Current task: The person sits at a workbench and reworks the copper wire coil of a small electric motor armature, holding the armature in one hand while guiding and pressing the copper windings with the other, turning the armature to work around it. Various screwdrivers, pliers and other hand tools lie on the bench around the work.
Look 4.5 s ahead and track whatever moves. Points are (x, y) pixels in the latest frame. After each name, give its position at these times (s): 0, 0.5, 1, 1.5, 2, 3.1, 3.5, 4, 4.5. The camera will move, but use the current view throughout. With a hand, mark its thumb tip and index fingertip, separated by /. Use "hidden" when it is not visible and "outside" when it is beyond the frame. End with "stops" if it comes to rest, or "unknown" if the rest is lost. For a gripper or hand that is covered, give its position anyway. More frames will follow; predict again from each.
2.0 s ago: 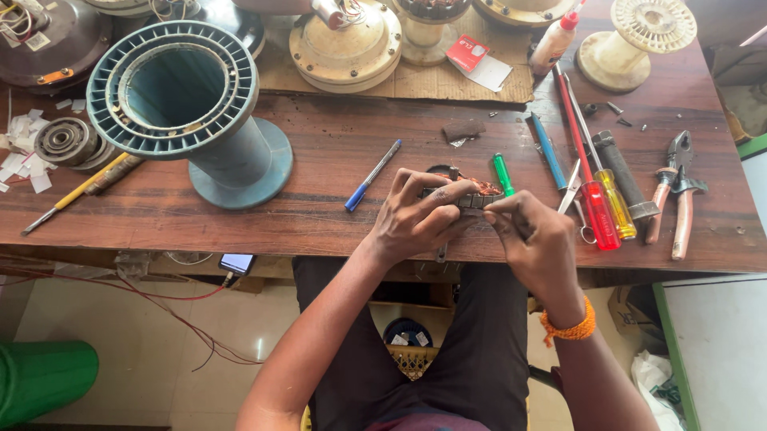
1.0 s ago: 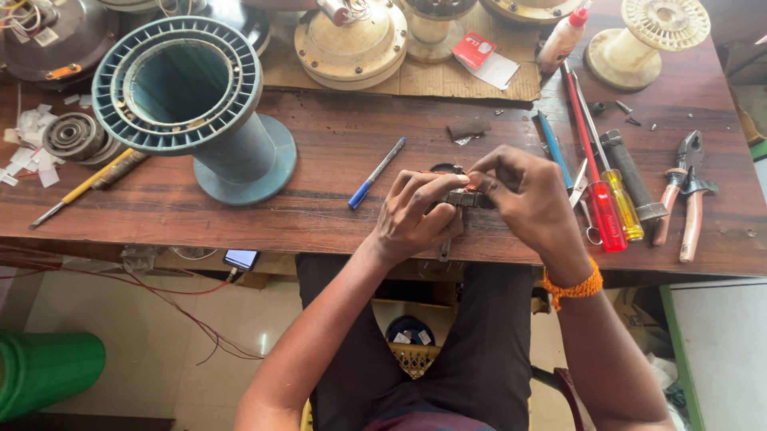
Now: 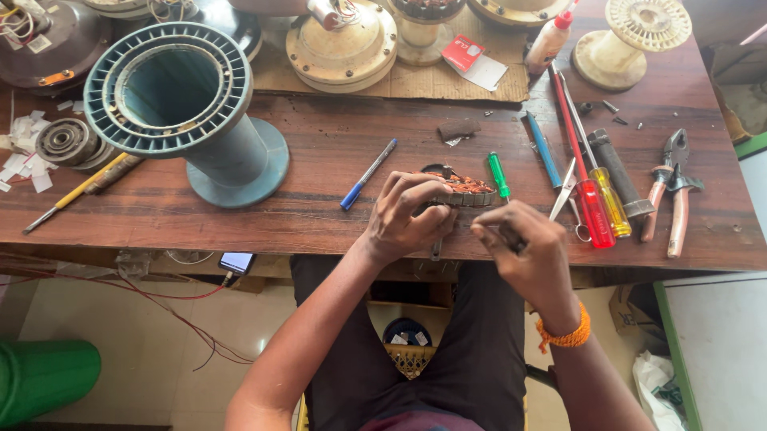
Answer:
left hand: (454, 211)/(438, 215) (453, 213)/(436, 213) (459, 214)/(447, 210) (461, 223)/(468, 219) (449, 209)/(437, 210) (461, 216)/(451, 217) (451, 206)/(437, 209) (467, 215)/(450, 214) (457, 215)/(452, 214)
right hand: (477, 227)/(484, 224) (468, 169)/(470, 167) (489, 207)/(495, 205) (470, 235)/(474, 234) (460, 191)/(467, 184) (480, 233)/(482, 227) (463, 184)/(466, 177) (494, 208)/(495, 201) (476, 236)/(478, 230)

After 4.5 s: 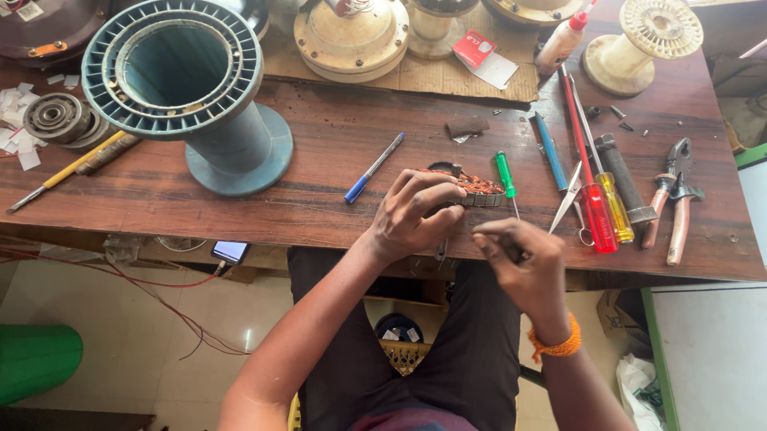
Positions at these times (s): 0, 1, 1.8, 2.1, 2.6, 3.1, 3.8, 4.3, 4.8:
left hand: (460, 214)/(456, 213) (465, 217)/(465, 212) (460, 207)/(442, 210) (470, 218)/(457, 214) (464, 218)/(476, 208) (466, 215)/(474, 203) (460, 217)/(474, 202) (465, 213)/(451, 213) (463, 218)/(446, 215)
right hand: (479, 236)/(481, 231) (493, 223)/(497, 218) (472, 175)/(475, 171) (499, 176)/(503, 176) (492, 214)/(496, 213) (496, 218)/(499, 218) (501, 226)/(504, 223) (483, 232)/(485, 226) (482, 170)/(483, 169)

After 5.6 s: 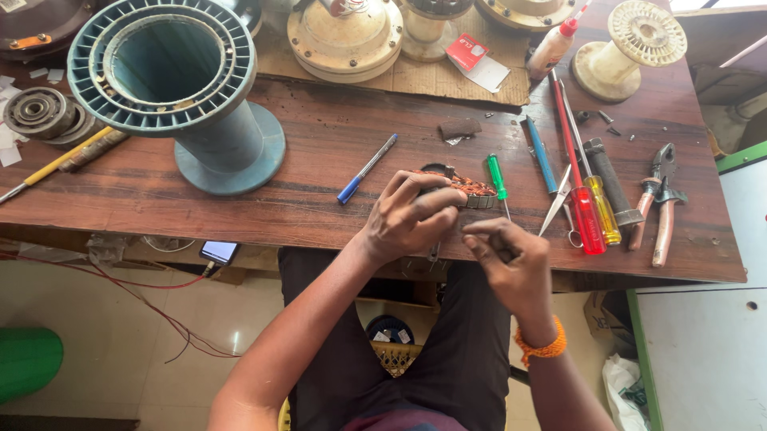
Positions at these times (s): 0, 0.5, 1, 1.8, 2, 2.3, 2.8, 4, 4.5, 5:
left hand: (457, 219)/(448, 216) (450, 208)/(434, 210) (456, 215)/(446, 214) (453, 211)/(436, 212) (454, 212)/(434, 211) (458, 218)/(446, 217) (459, 221)/(468, 222) (465, 229)/(456, 223) (475, 234)/(481, 226) (469, 231)/(492, 219)
right hand: (469, 238)/(469, 230) (461, 177)/(464, 174) (497, 190)/(499, 186) (476, 200)/(481, 196) (463, 176)/(465, 171) (488, 180)/(492, 181) (480, 230)/(482, 227) (502, 200)/(506, 199) (477, 241)/(482, 242) (478, 245)/(474, 242)

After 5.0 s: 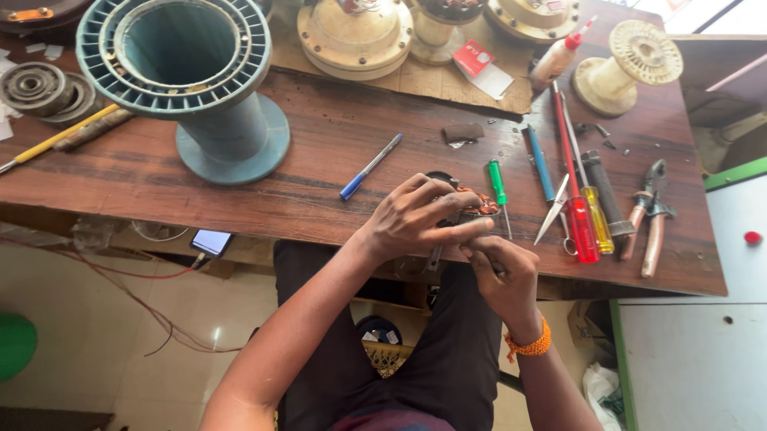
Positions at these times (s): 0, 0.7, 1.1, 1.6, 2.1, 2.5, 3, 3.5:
motor armature with copper windings: (455, 204) (444, 193) (443, 191) (447, 191) stops
left hand: (466, 235)/(490, 223) (437, 207)/(473, 195) (442, 214)/(442, 218) (442, 204)/(432, 204) (449, 213)/(438, 213) (451, 217)/(463, 216) (450, 206)/(432, 211) (453, 215)/(443, 211)
right hand: (473, 248)/(470, 246) (453, 227)/(448, 221) (447, 233)/(447, 229) (462, 189)/(466, 185) (481, 174)/(483, 169) (470, 222)/(472, 222) (475, 210)/(481, 206) (481, 173)/(484, 170)

